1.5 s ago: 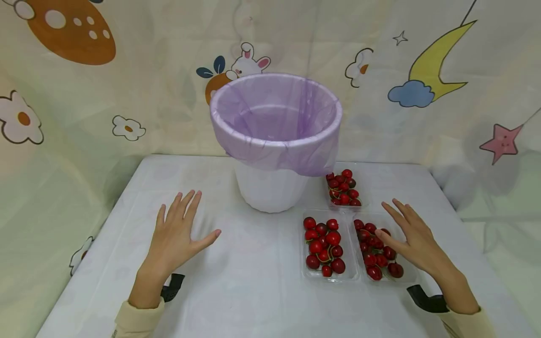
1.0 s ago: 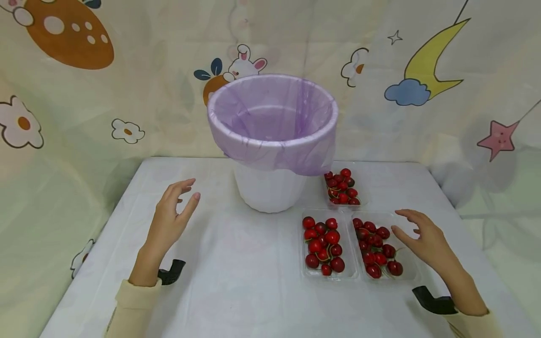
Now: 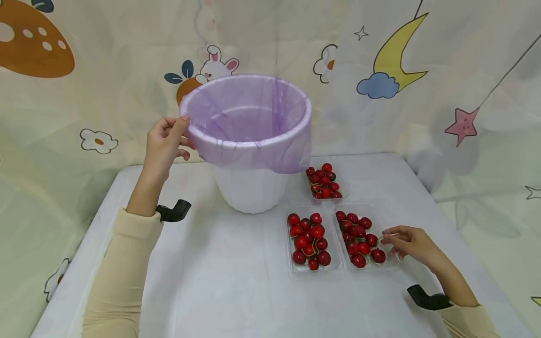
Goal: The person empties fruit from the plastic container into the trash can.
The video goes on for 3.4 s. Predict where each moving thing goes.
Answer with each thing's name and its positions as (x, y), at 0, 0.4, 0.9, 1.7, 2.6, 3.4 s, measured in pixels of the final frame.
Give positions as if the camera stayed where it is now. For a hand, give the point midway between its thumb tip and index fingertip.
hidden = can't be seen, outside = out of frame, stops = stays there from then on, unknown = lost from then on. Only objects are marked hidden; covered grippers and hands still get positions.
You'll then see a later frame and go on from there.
clear plastic container: (364, 238) (365, 238) (373, 231) (376, 178) (353, 110) (289, 85)
bunch of red cherries: (359, 238) (360, 239) (368, 233) (370, 183) (347, 115) (286, 91)
right hand: (388, 238) (390, 239) (402, 232) (409, 178) (383, 103) (317, 79)

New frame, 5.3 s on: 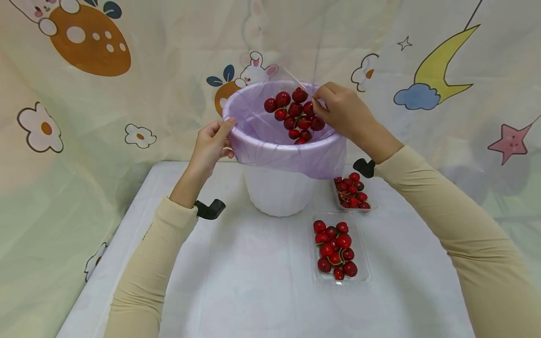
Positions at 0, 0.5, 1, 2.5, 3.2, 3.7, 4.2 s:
clear plastic container: (287, 103) (285, 106) (286, 108) (394, 103) (421, 195) (409, 251) (404, 255)
bunch of red cherries: (295, 114) (302, 131) hidden hidden hidden hidden hidden
right hand: (318, 99) (316, 98) (325, 93) (416, 104) (451, 200) (445, 255) (437, 263)

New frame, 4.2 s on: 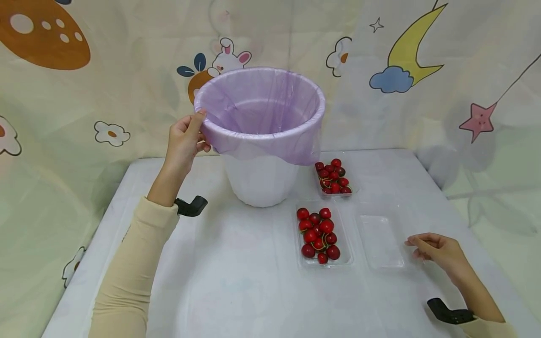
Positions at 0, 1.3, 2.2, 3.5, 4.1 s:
clear plastic container: (334, 177) (334, 177) (345, 164) (371, 90) hidden
bunch of red cherries: (332, 177) (332, 177) (342, 164) (369, 96) hidden
right hand: (413, 242) (366, 165) (368, 169) (408, 86) unknown

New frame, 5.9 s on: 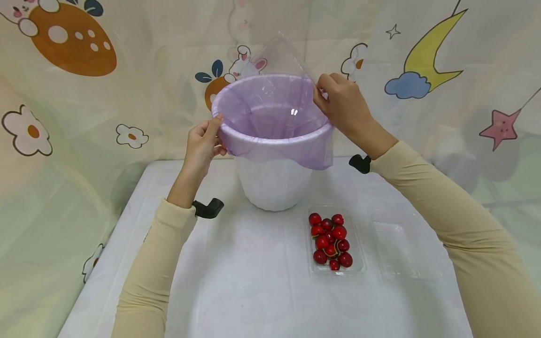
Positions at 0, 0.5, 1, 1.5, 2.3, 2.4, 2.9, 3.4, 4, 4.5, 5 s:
clear plastic container: (281, 80) (285, 82) (296, 82) (313, 77) (370, 93) (375, 99) (374, 150) (363, 179) (362, 184) stops
right hand: (322, 88) (329, 83) (332, 87) (347, 78) (402, 95) (406, 102) (404, 149) (388, 184) (385, 192) (392, 182) (363, 222)

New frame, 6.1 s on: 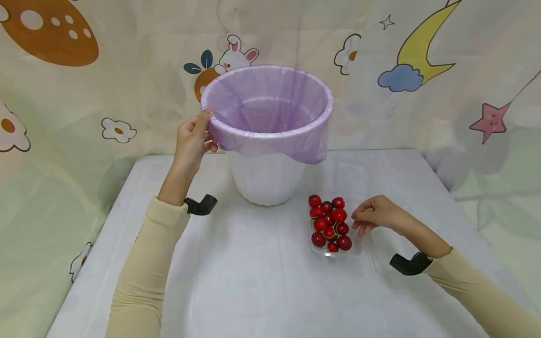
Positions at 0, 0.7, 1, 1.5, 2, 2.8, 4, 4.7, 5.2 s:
clear plastic container: (333, 223) (384, 159) (387, 139) (367, 101) (308, 80) (277, 79) (277, 74) (297, 55) (323, 51)
bunch of red cherries: (330, 223) (380, 159) (385, 140) (364, 104) (305, 85) (276, 85) hidden hidden hidden
right hand: (356, 219) (412, 155) (418, 133) (399, 92) (337, 76) (306, 79) (310, 77) (324, 70) (355, 59)

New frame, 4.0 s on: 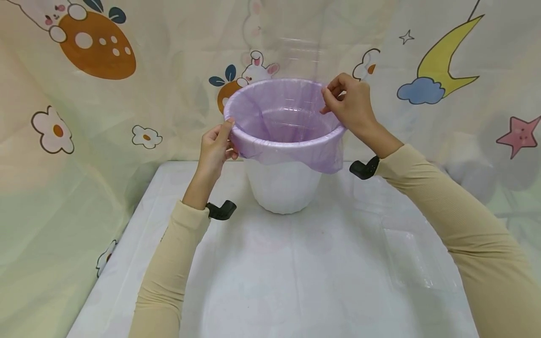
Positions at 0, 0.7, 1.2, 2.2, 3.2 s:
clear plastic container: (296, 86) (316, 69) (341, 65) (402, 139) hidden
right hand: (327, 90) (341, 83) (372, 73) (432, 138) unknown

